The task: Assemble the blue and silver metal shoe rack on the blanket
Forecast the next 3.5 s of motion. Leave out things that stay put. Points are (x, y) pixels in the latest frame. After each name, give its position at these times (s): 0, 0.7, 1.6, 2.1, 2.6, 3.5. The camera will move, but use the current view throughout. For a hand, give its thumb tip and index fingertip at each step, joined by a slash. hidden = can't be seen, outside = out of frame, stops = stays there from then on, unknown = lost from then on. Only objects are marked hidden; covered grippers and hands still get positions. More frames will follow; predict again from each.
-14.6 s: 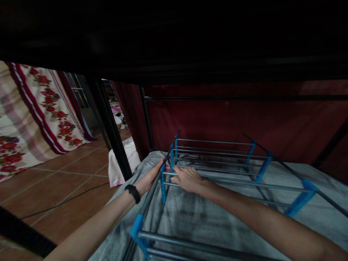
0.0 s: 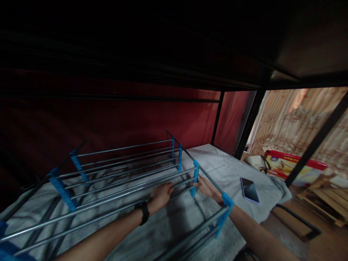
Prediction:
blue and silver metal shoe rack: (136, 187) (134, 188) (137, 191) (113, 215) (134, 202) (141, 200)
silver metal rod: (133, 209) (132, 214) (134, 214) (135, 225) (135, 225) (142, 222)
left hand: (172, 189)/(174, 190) (174, 189)/(172, 194) (174, 194)/(176, 187) (8, 206)/(34, 192) outside/(28, 257) outside

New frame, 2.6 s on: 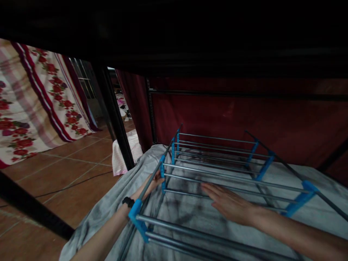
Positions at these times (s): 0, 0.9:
left hand: (167, 177)/(167, 176) (169, 191)/(168, 186)
right hand: (214, 204)/(200, 189) (185, 195)/(180, 194)

